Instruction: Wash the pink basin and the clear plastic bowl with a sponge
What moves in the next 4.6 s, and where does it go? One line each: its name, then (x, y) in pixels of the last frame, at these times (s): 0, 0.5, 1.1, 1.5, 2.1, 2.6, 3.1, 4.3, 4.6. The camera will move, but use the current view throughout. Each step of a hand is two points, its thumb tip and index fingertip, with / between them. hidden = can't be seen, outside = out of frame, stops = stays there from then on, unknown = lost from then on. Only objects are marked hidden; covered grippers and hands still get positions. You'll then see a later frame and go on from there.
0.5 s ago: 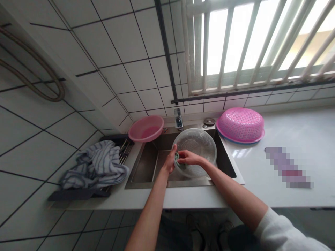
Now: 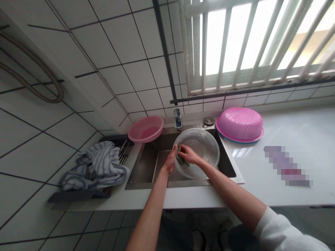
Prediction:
green sponge: (180, 153) (180, 155) (181, 153) (182, 148) (181, 152) (179, 160) (180, 158) stops
right hand: (178, 153)/(180, 152) (177, 155)/(178, 154) (176, 151)/(180, 152) (179, 147)/(181, 148) (178, 150)/(180, 154) (175, 158)/(179, 159) (177, 152)/(179, 154) (177, 159)/(177, 159) (177, 157)/(179, 156)

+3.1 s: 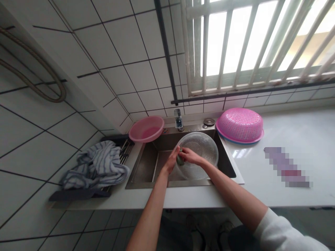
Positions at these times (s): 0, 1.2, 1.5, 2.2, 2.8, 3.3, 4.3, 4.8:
green sponge: (180, 158) (178, 157) (179, 156) (177, 167) (183, 147) (181, 149) (181, 148) (178, 158)
right hand: (178, 152)/(179, 154) (177, 159)/(178, 159) (178, 157)/(179, 157) (178, 169)/(177, 168) (182, 146)/(182, 147) (180, 151)/(180, 151) (179, 152)/(180, 152) (179, 159)/(180, 159)

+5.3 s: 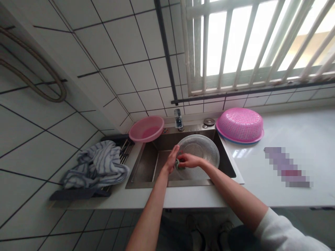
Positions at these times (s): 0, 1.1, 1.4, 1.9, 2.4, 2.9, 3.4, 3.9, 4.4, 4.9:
green sponge: (177, 164) (184, 146) (186, 143) (178, 158) (182, 148) (184, 148) (182, 148) (182, 145) (178, 154) (177, 161)
right hand: (178, 162)/(179, 162) (183, 147)/(183, 148) (183, 145)/(184, 146) (178, 157)/(179, 157) (181, 149)/(181, 149) (182, 146)/(182, 147) (181, 149)/(180, 149) (182, 146)/(182, 146) (178, 154)/(178, 154) (177, 161)/(179, 161)

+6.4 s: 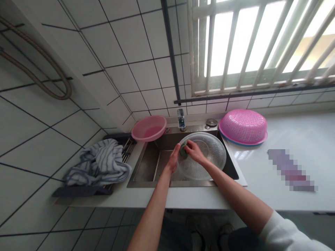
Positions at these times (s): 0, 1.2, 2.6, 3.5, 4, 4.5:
green sponge: (184, 149) (180, 153) (184, 146) (183, 151) (181, 154) (179, 159)
right hand: (183, 149)/(183, 150) (181, 153)/(182, 153) (183, 149)/(183, 150) (182, 152)/(183, 153) (181, 154)/(182, 155) (179, 158)/(181, 159)

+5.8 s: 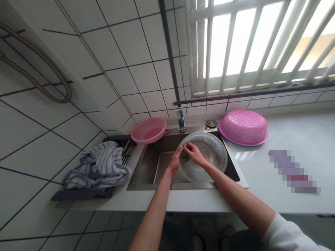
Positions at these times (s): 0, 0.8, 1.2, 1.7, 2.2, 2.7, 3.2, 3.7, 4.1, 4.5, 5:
right hand: (182, 151)/(184, 153) (184, 148)/(184, 150) (183, 153)/(182, 154) (187, 148)/(186, 149) (189, 145)/(188, 147) (184, 148)/(184, 150) (184, 148)/(184, 149) (182, 151)/(182, 153) (182, 151)/(183, 152) (184, 150)/(183, 151) (185, 151)/(184, 152)

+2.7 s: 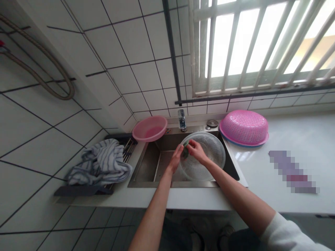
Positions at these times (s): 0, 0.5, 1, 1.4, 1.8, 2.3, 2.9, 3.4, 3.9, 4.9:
green sponge: (186, 150) (185, 150) (184, 150) (184, 151) (185, 150) (186, 151) (186, 162) (187, 162) (187, 161) (184, 160)
right hand: (185, 147)/(185, 148) (184, 146)/(185, 148) (182, 150)/(183, 151) (183, 150)/(183, 151) (184, 149)/(184, 150) (186, 150)/(184, 151) (184, 155)/(185, 158) (185, 154)/(184, 155) (183, 152)/(183, 152) (182, 158)/(181, 157)

